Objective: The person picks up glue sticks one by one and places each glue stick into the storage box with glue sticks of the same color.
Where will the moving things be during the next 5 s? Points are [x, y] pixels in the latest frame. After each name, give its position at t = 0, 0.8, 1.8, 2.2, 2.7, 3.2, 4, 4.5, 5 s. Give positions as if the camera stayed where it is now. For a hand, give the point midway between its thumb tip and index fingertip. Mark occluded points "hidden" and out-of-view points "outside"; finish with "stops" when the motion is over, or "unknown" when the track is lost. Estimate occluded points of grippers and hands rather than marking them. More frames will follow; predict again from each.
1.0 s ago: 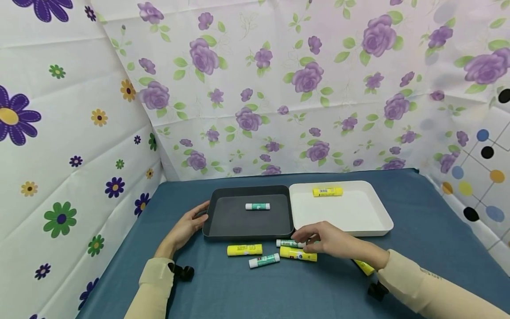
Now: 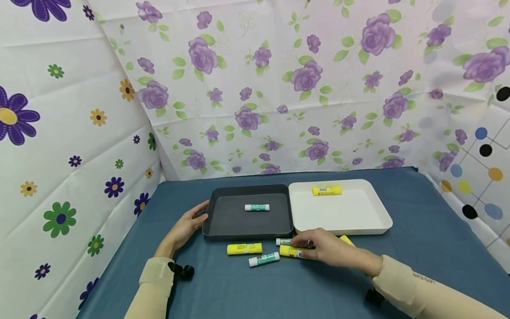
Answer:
yellow glue stick: [298, 253] [300, 255] [301, 255] [304, 243] [308, 230] [319, 212] [329, 195] stops
right hand: [290, 247] [294, 252] [294, 252] [298, 240] [303, 227] [315, 210] [324, 193] stops

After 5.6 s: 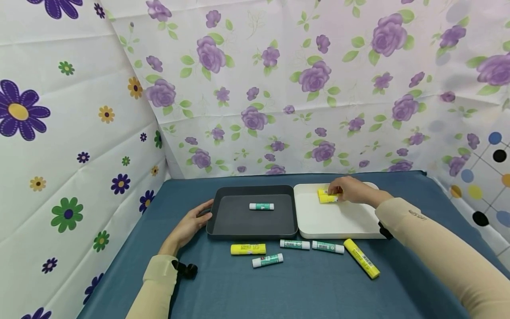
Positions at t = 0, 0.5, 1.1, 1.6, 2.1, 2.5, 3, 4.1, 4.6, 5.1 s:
right hand: [328, 196] [328, 196] [328, 196] [328, 196] [326, 193] [325, 192] [323, 200] [324, 228] [322, 237] [320, 242]

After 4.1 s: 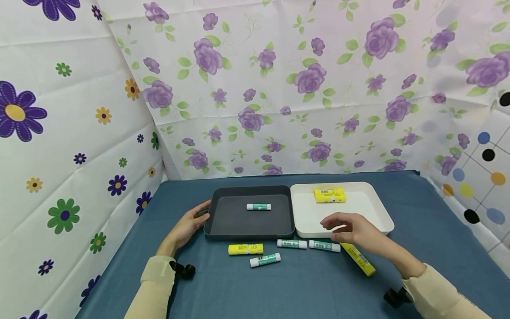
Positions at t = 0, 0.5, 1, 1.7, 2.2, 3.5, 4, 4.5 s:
green and white glue stick: [324, 245] [324, 245] [324, 245] [324, 247] [324, 251] [318, 221] [305, 209] [292, 199]
right hand: [320, 227] [319, 236] [317, 241] [316, 244] [315, 246] [310, 218] [299, 207] [286, 198]

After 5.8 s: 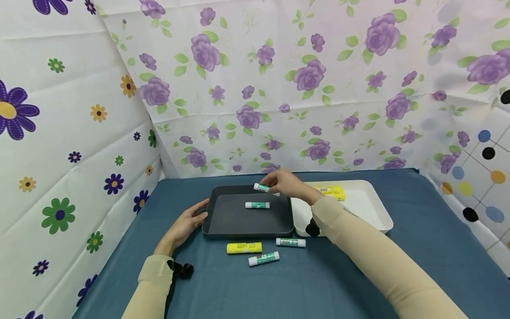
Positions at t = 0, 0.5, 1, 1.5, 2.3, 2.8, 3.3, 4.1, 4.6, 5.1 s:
green and white glue stick: [266, 189] [262, 186] [259, 187] [259, 189] [259, 197] stops
right hand: [261, 187] [256, 184] [254, 185] [254, 187] [255, 195] [256, 196] [256, 195] [267, 181] [276, 182] [282, 184]

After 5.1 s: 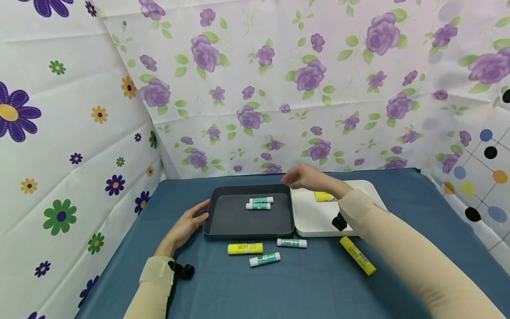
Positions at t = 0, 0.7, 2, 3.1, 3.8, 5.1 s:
yellow glue stick: [358, 255] [358, 255] [358, 255] [358, 255] [358, 256] [356, 224]
right hand: [282, 184] [296, 187] [340, 222] [344, 241] [342, 247] [346, 219]

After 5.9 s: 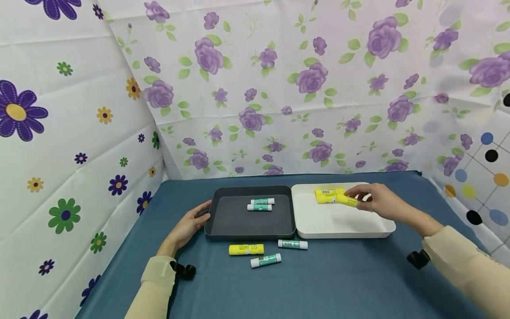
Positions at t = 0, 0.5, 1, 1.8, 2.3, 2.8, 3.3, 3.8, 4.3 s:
yellow glue stick: [352, 202] [345, 195] [339, 196] [337, 203] stops
right hand: [345, 200] [336, 193] [331, 194] [328, 201] [328, 202] [329, 202] [329, 199] [328, 191] [324, 192]

